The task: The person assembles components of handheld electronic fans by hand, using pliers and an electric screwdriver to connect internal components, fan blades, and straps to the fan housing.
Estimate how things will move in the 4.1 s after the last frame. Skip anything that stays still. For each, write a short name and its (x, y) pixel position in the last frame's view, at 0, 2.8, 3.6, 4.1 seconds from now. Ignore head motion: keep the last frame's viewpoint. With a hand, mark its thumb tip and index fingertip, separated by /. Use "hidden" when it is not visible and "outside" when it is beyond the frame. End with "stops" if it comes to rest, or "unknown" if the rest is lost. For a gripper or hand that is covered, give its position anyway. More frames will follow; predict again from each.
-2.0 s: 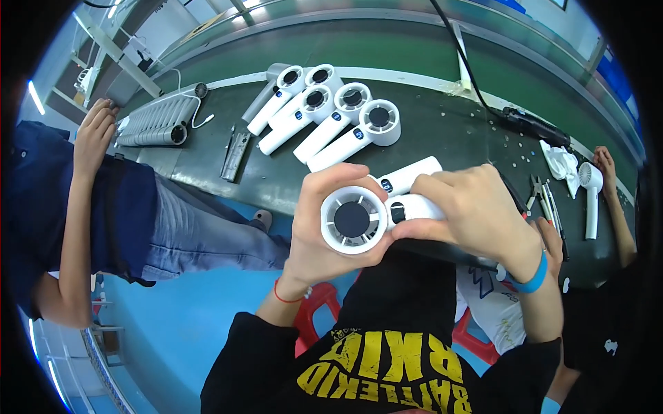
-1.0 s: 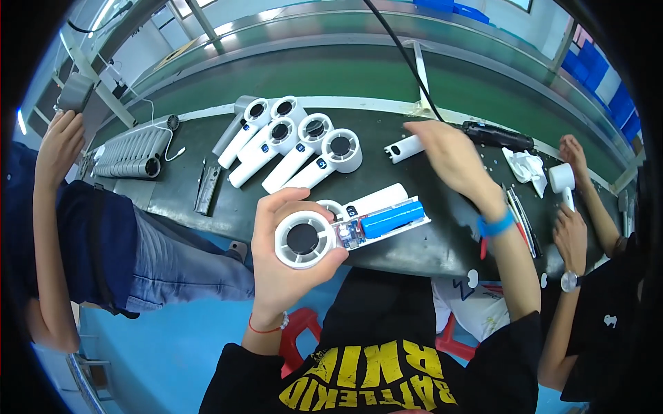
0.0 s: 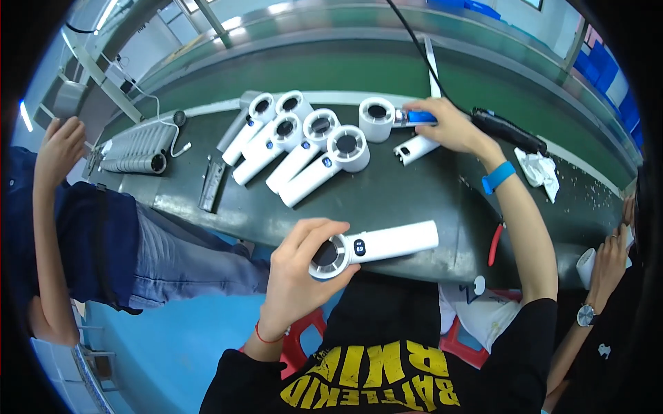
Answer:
white handheld fan: (371, 246) (387, 346) (393, 319) (385, 299)
black electric screwdriver: (509, 131) (522, 156) (494, 177) (488, 210)
left hand: (352, 266)/(346, 229) (411, 322)/(407, 346) (410, 311)/(416, 316) (421, 298)/(428, 281)
right hand: (425, 130)/(413, 105) (568, 123)/(518, 117) (546, 149)/(494, 141) (532, 154)/(522, 148)

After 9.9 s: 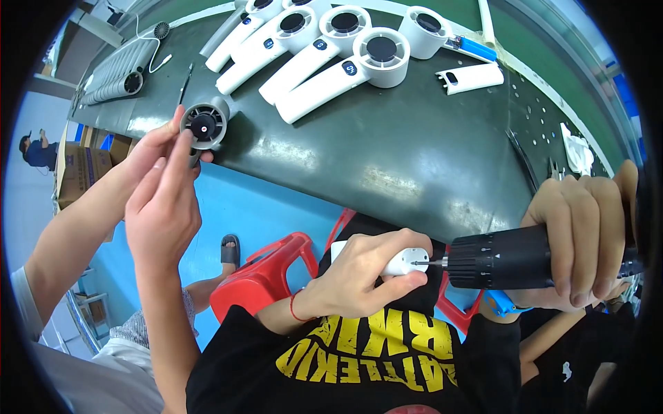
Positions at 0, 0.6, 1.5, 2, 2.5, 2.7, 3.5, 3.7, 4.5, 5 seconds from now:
white handheld fan: (385, 260) (390, 273) (393, 295) (391, 279) (397, 281) (383, 273) (235, 204) (239, 196) (235, 212) (240, 207)
black electric screwdriver: (534, 258) (510, 247) (570, 120) (520, 115) (520, 115) (520, 115) hidden hidden hidden hidden
small white adhesive end pad: (501, 261) (501, 261) (501, 261) (501, 261) (504, 290) (429, 270) (251, 150) (235, 128) (234, 175) (228, 166)
left hand: (420, 276)/(423, 249) (427, 295)/(425, 272) (405, 282)/(407, 307) (411, 291)/(419, 271) (434, 297)/(432, 279) (421, 289)/(425, 275) (249, 183)/(205, 149) (251, 176)/(207, 139) (240, 187)/(219, 155) (246, 184)/(231, 151)
right hand: (618, 263)/(622, 227) (603, 238)/(599, 235) (556, 87)/(549, 101) (538, 254)/(541, 243) (513, 286)/(529, 272) (426, 278)/(440, 251) (250, 155)/(248, 146) (222, 127)/(225, 121) (222, 181)/(214, 157) (218, 175)/(206, 147)

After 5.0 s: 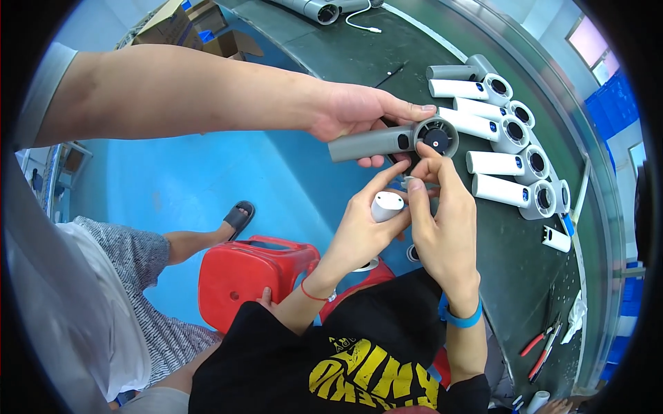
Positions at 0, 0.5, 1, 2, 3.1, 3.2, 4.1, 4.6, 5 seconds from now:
white handheld fan: (381, 217) (387, 237) (412, 217) (383, 224) (376, 248) (394, 319) (454, 309) stops
small white adhesive end pad: (409, 180) (423, 265) (447, 222) (402, 196) (525, 255) (545, 358) (478, 336) stops
left hand: (414, 208)/(406, 166) (421, 242)/(422, 210) (439, 217)/(412, 144) (413, 224)/(387, 164) (423, 240)/(413, 160) (445, 321)/(491, 283) (465, 334)/(480, 321) stops
right hand: (414, 185)/(419, 155) (436, 270)/(439, 261) (462, 223)/(460, 216) (407, 197)/(410, 193) (549, 243)/(533, 232) (555, 354)/(560, 335) (488, 336)/(496, 315) (483, 338)/(496, 318) (480, 339)/(495, 319)

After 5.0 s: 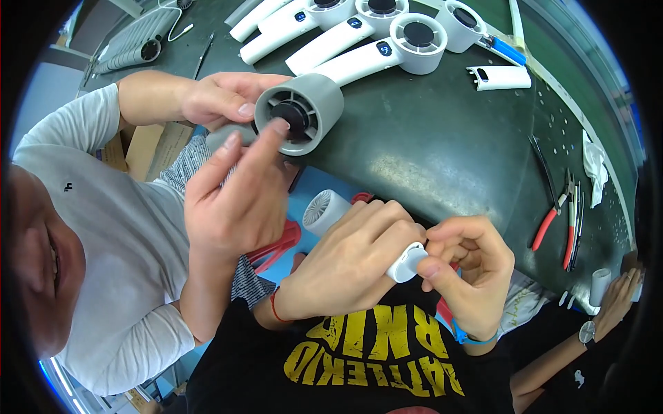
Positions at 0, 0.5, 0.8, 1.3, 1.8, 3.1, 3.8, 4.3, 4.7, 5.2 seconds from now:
white handheld fan: (366, 237) (362, 238) (354, 237) (343, 248) (336, 250) (358, 271) (366, 269) (392, 271) (523, 192) (510, 162)
small white adhesive end pad: (413, 263) (411, 264) (405, 262) (416, 259) (407, 262) (396, 265) (381, 249) hidden hidden hidden
gray handheld fan: (282, 119) (282, 119) (282, 119) (282, 119) (282, 119) (282, 119) (282, 119) (282, 119) (282, 119) (304, 141)
left hand: (409, 259)/(417, 239) (409, 261)/(413, 239) (402, 258)/(403, 237) (406, 261)/(410, 244) (399, 266)/(402, 246) (402, 284)/(414, 266) (367, 250)/(403, 252) (358, 224)/(400, 228) (346, 230)/(316, 159) (338, 161)/(308, 88)
right hand: (418, 267)/(431, 231) (413, 267)/(426, 237) (407, 264)/(419, 235) (416, 258)/(430, 239) (408, 260)/(422, 240) (405, 274)/(412, 256) (387, 262)/(394, 233) (398, 293)/(415, 241) (499, 228)/(514, 185) (509, 164)/(496, 134)

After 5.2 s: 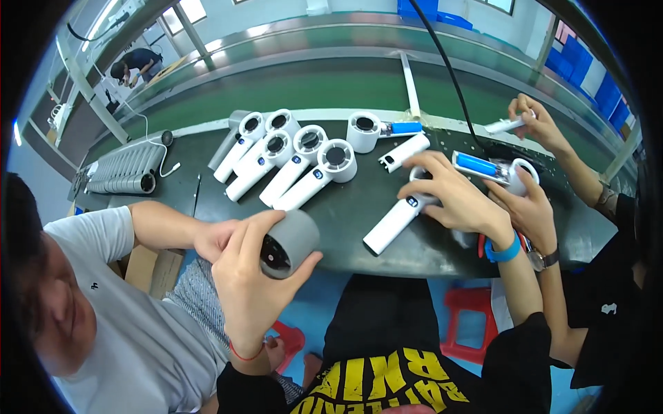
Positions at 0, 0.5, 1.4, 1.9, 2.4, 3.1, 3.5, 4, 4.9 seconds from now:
white handheld fan: (405, 211) (402, 201) (411, 193) (419, 186) (345, 88) (349, 110) stops
gray handheld fan: (284, 244) (315, 202) (347, 231) (353, 232) (373, 224) (368, 221) (368, 222) (355, 212) (355, 212)
white cloth: (508, 172) (508, 172) (508, 172) (508, 172) (508, 172) (512, 177) (529, 128) (386, 239) (393, 229)
left hand: (305, 252)/(279, 215) (329, 199)/(283, 154) (360, 190)/(334, 190) (372, 209)/(344, 190) (374, 215)/(340, 189) (364, 232)/(320, 197) (365, 240)/(313, 197) (370, 230)/(351, 194) (370, 227)/(371, 210)
right hand: (428, 210)/(407, 196) (390, 231)/(396, 206) (416, 222)/(424, 191) (416, 218)/(425, 188) (360, 100)/(360, 86) (509, 160)/(514, 158) (543, 123)/(540, 120) (384, 205)/(384, 199) (461, 217)/(458, 206)

